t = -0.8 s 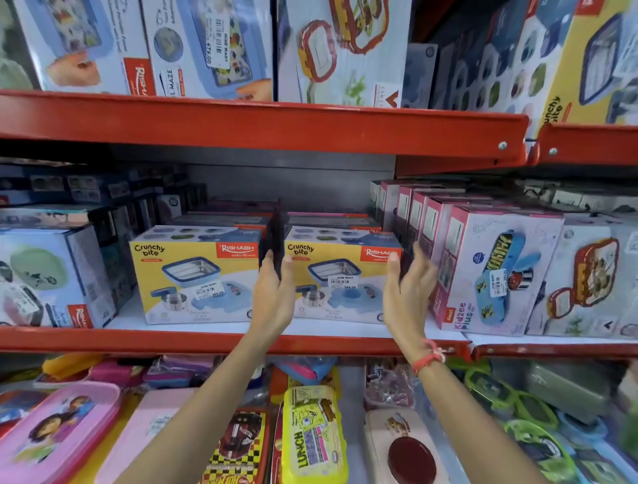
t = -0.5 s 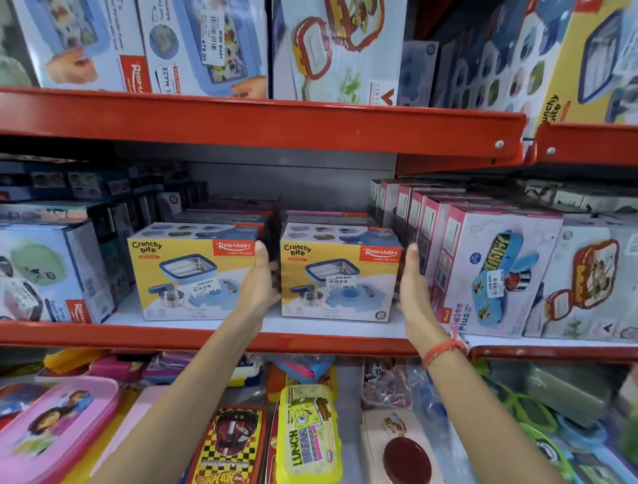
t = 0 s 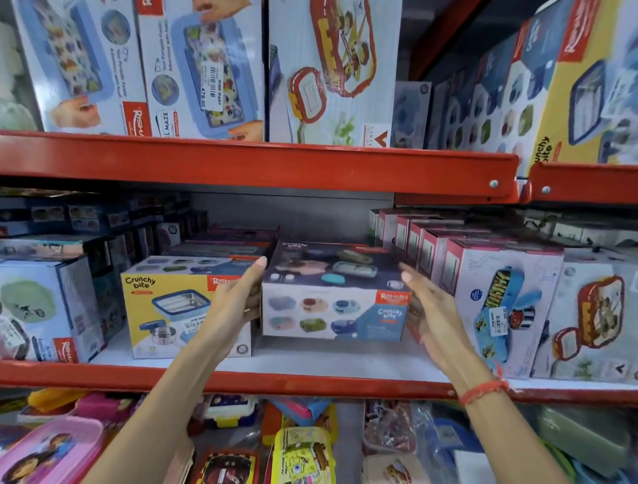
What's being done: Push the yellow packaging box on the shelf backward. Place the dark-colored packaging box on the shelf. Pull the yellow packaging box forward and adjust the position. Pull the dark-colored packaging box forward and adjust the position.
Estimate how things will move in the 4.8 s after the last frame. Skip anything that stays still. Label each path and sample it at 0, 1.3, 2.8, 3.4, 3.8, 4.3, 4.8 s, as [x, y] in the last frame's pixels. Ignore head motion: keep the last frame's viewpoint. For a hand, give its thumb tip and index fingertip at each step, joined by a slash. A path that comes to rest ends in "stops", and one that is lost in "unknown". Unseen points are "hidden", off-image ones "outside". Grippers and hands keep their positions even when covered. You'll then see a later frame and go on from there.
yellow and dark Crunchy Bite box: [335, 293] [334, 308] [334, 308] [334, 308] [334, 308] [333, 311] [337, 327]
yellow and dark Crunchy Bite box: [185, 309] [185, 309] [175, 309] [166, 322] stops
left hand: [270, 267]/[281, 294] [107, 286]/[111, 286] [81, 304]/[115, 293] [48, 324]/[95, 308] [162, 314]/[195, 301] [255, 302]/[272, 288] [251, 328]/[278, 315]
right hand: [400, 279]/[395, 269] [235, 270]/[257, 274] [212, 311]/[240, 287] [205, 341]/[234, 312] [338, 315]/[328, 300] [386, 298]/[378, 290] [403, 323]/[392, 301]

